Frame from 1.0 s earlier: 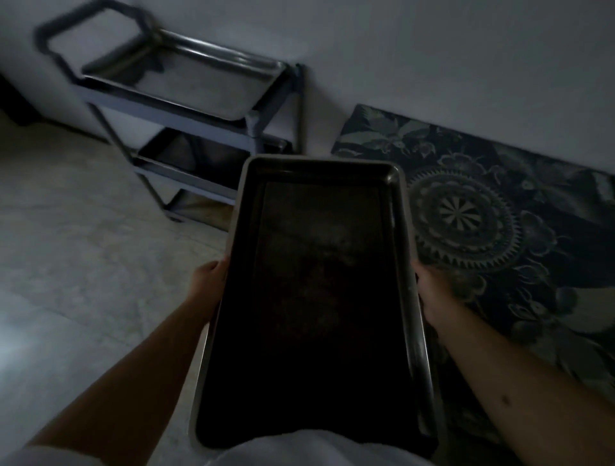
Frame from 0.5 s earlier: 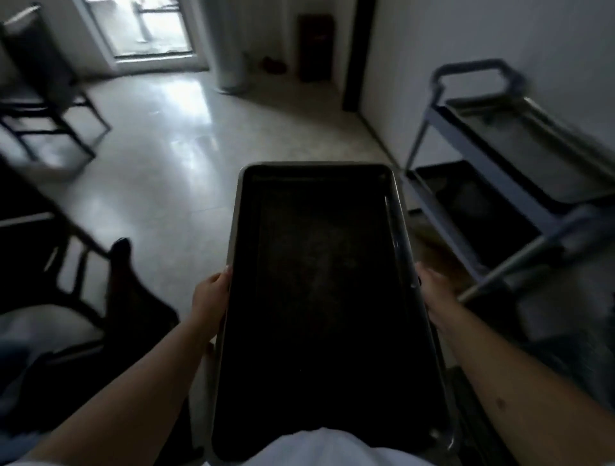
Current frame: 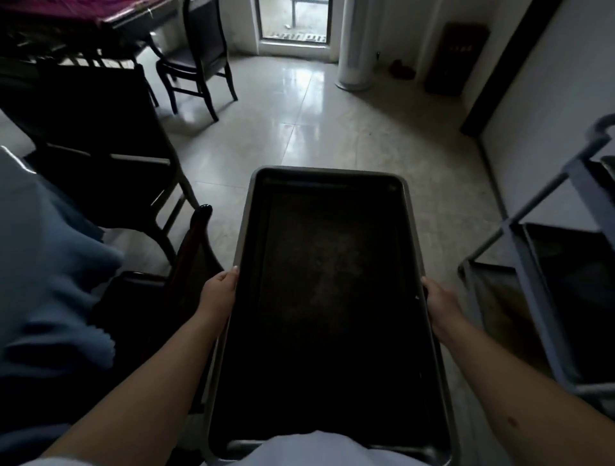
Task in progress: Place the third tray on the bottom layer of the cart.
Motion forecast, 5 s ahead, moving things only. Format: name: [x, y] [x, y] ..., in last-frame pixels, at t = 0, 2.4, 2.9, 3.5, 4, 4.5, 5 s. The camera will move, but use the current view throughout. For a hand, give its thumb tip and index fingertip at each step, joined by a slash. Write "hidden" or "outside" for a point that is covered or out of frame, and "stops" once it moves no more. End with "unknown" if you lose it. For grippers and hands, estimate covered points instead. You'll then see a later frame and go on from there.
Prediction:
dark rectangular metal tray: [329, 298] [444, 167] [483, 248] [471, 292] [477, 290] [482, 290] [483, 287]
left hand: [238, 268]/[248, 281] [437, 181]/[426, 188] [457, 237]/[445, 243] [461, 274]/[461, 274] [478, 271]/[473, 275] [468, 276]/[466, 282] [463, 278]/[463, 285]
right hand: [418, 280]/[409, 286] [445, 274]/[440, 269] [471, 334]/[461, 325] [494, 353]/[489, 357] [487, 358]/[486, 355] [511, 360]/[499, 361] [486, 371]/[481, 367]

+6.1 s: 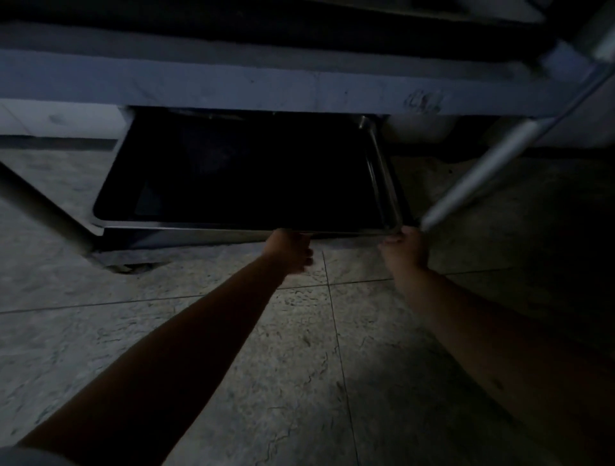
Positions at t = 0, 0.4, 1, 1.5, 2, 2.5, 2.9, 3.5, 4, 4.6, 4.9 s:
dark rectangular metal tray: [252, 173] [256, 173] [251, 163] [275, 176] stops
left hand: [307, 235]/[311, 245] [244, 235]/[237, 230] [249, 223]/[235, 215] [280, 233]/[211, 153] unknown
right hand: [385, 240]/[392, 236] [326, 238]/[336, 231] [330, 221]/[339, 217] [347, 276]/[372, 201] unknown

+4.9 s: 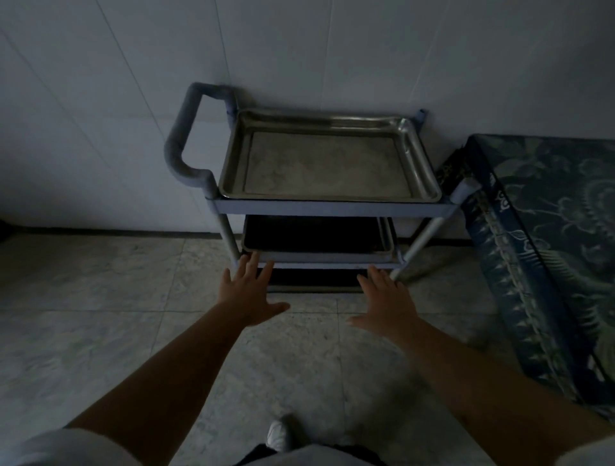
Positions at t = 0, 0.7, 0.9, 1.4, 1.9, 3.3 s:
left hand: [289, 303]/[270, 256] [295, 278]/[289, 245] [293, 268]/[287, 246] [289, 269]/[281, 263] [292, 273]/[283, 253] [283, 296]/[281, 290]
right hand: [345, 319]/[360, 272] [334, 275]/[338, 244] [332, 271]/[337, 248] [333, 265]/[340, 261] [332, 271]/[338, 251] [323, 295]/[327, 290]

